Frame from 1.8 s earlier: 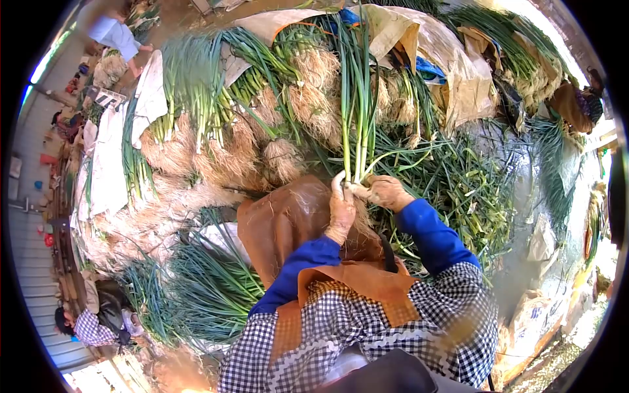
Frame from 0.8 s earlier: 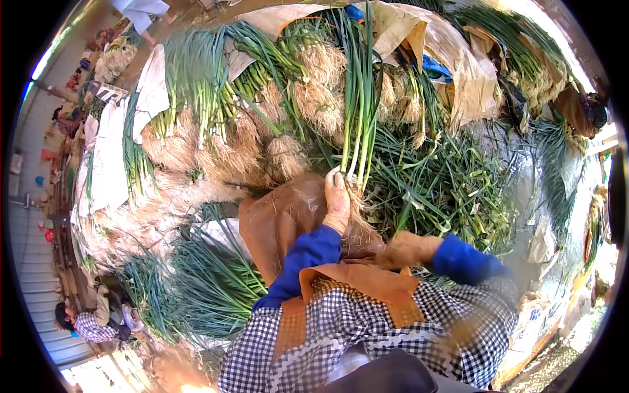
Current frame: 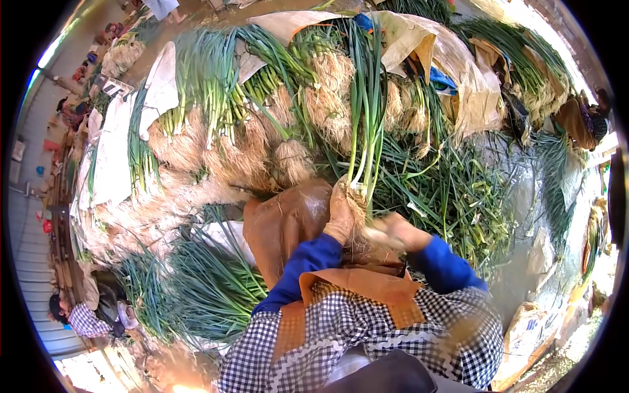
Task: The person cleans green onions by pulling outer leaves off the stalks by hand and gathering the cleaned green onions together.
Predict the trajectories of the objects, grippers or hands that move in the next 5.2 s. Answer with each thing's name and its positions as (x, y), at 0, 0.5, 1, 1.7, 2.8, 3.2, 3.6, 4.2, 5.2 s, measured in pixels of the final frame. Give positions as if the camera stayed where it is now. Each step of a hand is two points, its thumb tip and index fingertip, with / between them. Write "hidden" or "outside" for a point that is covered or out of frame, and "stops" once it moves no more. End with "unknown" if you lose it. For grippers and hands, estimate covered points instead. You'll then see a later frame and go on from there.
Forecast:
left hand: (346, 182)/(353, 175) (349, 182)/(357, 178) (378, 204)/(377, 196) (366, 204)/(366, 190) (366, 196)/(366, 189) (359, 198)/(361, 191) (355, 184)/(371, 184) (371, 166)/(378, 173) (373, 182)/(375, 185)
right hand: (370, 235)/(372, 232) (392, 187)/(386, 194) (371, 184)/(373, 186) (365, 189)/(359, 185) (397, 208)/(404, 192) (378, 230)/(375, 229) (378, 201)/(371, 194) (417, 233)/(424, 225) (373, 250)/(369, 253)

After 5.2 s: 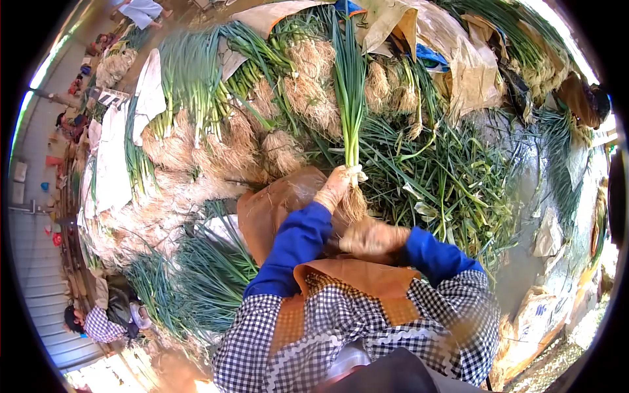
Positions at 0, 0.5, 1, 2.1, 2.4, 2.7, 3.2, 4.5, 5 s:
bunch of green onions: (351, 118) (359, 125) (356, 121) (363, 123) (361, 124) (358, 122) (357, 121) (355, 127) (338, 110)
left hand: (362, 167)/(364, 170) (363, 172)/(365, 176) (363, 168)/(367, 172) (366, 185)/(367, 166) (375, 195)/(366, 166) (372, 193)/(361, 165) (367, 181)/(368, 170) (377, 189)/(377, 184) (366, 173)/(373, 168)
right hand: (359, 238)/(356, 241) (359, 196)/(355, 196) (362, 197)/(364, 190) (368, 163)/(364, 162) (376, 152)/(386, 148) (352, 157)/(358, 157) (429, 159)/(434, 164) (435, 205)/(439, 208) (373, 138)/(366, 120)

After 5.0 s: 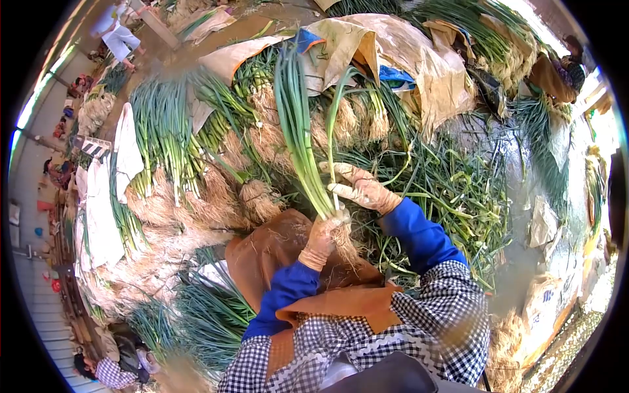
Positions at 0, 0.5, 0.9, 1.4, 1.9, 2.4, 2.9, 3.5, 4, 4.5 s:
bunch of green onions: (303, 157) (307, 155) (327, 167) (326, 167) (325, 168) (324, 168) (324, 169) (319, 167) stops
small bunch of green onions: (377, 110) (370, 110) (367, 155) (364, 162) (363, 164) (364, 163) (360, 166) (358, 161) (366, 162) (357, 166)
left hand: (338, 215)/(344, 208) (330, 210)/(336, 207) (362, 222)/(365, 215) (363, 222)/(362, 215) (353, 219)/(351, 212) (355, 224)/(355, 216) (354, 224)/(346, 208) (348, 221)/(341, 209) (347, 222)/(354, 211) (346, 222)/(349, 215)
right hand: (338, 182)/(329, 164) (368, 135)/(368, 134) (365, 202)/(370, 199) (368, 212)/(371, 211) (419, 193)/(423, 190) (360, 177)/(370, 182) (392, 217)/(403, 213) (369, 253)/(380, 258) (370, 176)/(363, 181) (367, 231)/(371, 238)

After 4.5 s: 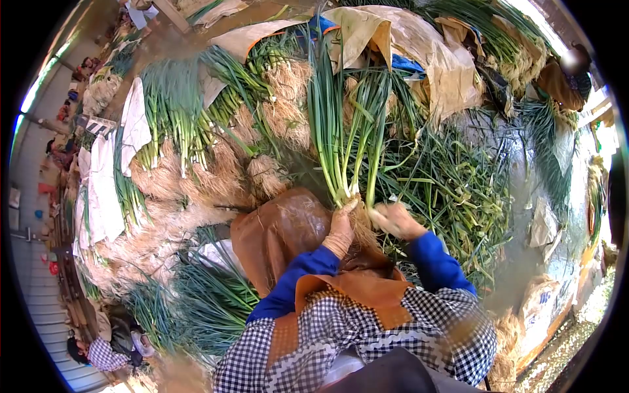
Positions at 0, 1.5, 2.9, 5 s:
right hand: (376, 208)/(379, 217) (345, 143)/(346, 143) (363, 250)/(363, 253) (381, 193)/(371, 198)

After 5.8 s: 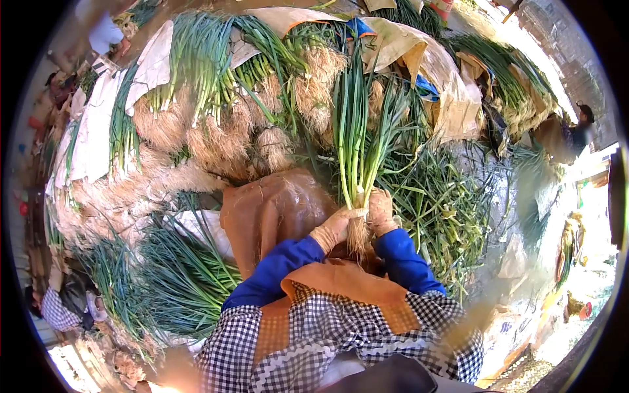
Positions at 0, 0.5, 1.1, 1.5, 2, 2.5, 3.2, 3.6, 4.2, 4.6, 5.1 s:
bunch of green onions: (359, 157) (349, 167) (207, 141) (202, 156) (203, 164) (201, 166) (200, 167) (198, 172) (216, 168) (203, 176) (174, 260)
left hand: (362, 208)/(368, 203) (320, 244)/(325, 231) (225, 236)/(232, 211) (236, 235)/(238, 208) (229, 240)/(236, 217) (233, 240)/(239, 218) (221, 245)/(234, 225) (221, 246)/(231, 228) (251, 238)/(254, 220) (231, 242)/(242, 230) (216, 326)/(213, 310)
right hand: (357, 196)/(359, 190) (397, 147)/(371, 139) (312, 35)/(298, 37) (205, 152)/(219, 131) (359, 137)/(360, 143) (207, 171)/(216, 172) (260, 160)/(260, 162) (286, 186)/(285, 191) (251, 192)/(253, 201) (371, 174)/(380, 175) (170, 204)/(159, 211)

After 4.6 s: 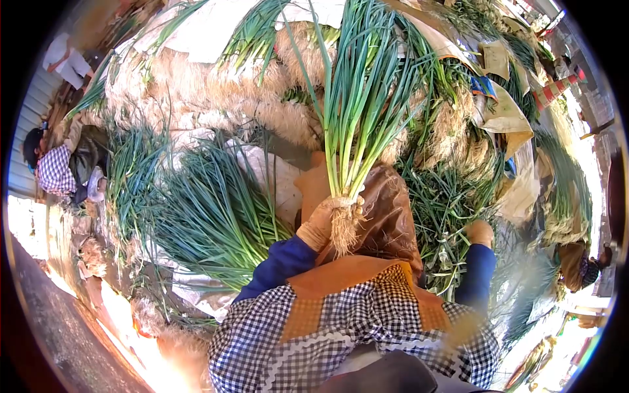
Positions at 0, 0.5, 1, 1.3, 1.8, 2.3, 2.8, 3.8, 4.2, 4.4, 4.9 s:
bunch of green onions: (354, 128) (292, 186) (211, 258) (221, 261) (218, 243) (218, 243) hidden hidden hidden hidden hidden
small bunch of green onions: hidden hidden hidden hidden hidden (374, 64) (396, 57) (415, 130) (414, 130) (412, 130) (435, 132)
left hand: (348, 201)/(360, 196) (287, 276)/(290, 257) (258, 284)/(259, 276) (257, 288)/(260, 282) (252, 268)/(239, 270) (262, 253)/(245, 244) (321, 166)/(324, 157) (411, 202)/(408, 188) (412, 202)/(411, 184) (405, 194)/(402, 179) (413, 194)/(424, 188)
right hand: (463, 208)/(467, 213) (327, 132)/(298, 130) (199, 119)/(201, 117) (257, 161)/(254, 164) (260, 177)/(260, 178) (361, 103)/(356, 101) (404, 92)/(400, 79) (430, 216)/(426, 213) (418, 192)/(425, 179) (401, 202)/(406, 197) (435, 147)/(422, 148)

